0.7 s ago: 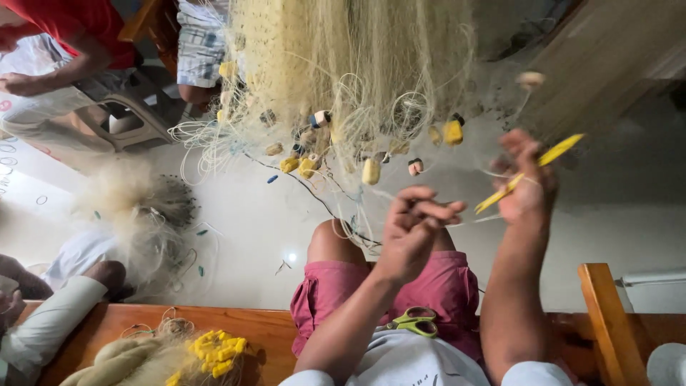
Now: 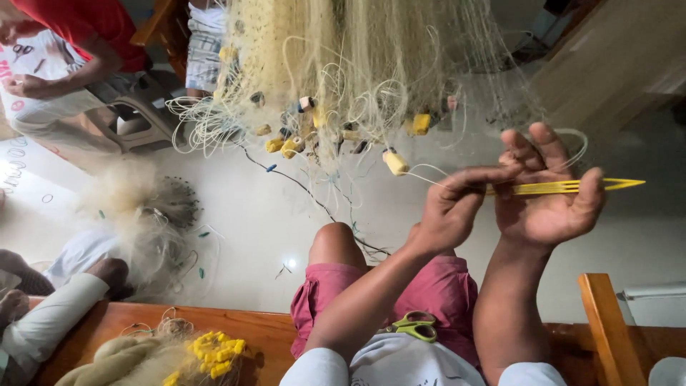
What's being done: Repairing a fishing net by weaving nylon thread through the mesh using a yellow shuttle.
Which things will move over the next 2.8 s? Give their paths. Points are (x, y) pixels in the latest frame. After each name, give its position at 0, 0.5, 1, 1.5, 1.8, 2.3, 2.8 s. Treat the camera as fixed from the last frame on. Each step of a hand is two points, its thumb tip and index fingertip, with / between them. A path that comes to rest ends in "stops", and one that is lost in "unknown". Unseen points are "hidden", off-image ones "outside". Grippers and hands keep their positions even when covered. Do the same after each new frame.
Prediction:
yellow netting shuttle: (563, 187) (576, 181) (562, 191) (516, 205) (548, 184) (572, 175) (537, 171)
pale yellow oblong net float: (396, 162) (389, 147) (386, 202) (485, 208) (496, 193) (514, 168) (491, 175)
white nylon net line: (580, 139) (555, 118) (557, 128) (606, 164) (446, 176) (639, 82) (618, 80)
left hand: (480, 192)/(506, 175) (397, 155)/(393, 139) (395, 207)/(387, 190) (497, 218)/(498, 196) (513, 203)/(512, 191) (405, 126)/(411, 114) (372, 187)/(373, 170)
right hand: (596, 174)/(537, 128) (599, 147)/(580, 140) (584, 161)/(572, 154) (548, 201)/(496, 184) (552, 175)/(524, 150) (597, 143)/(576, 139) (556, 140)/(543, 143)

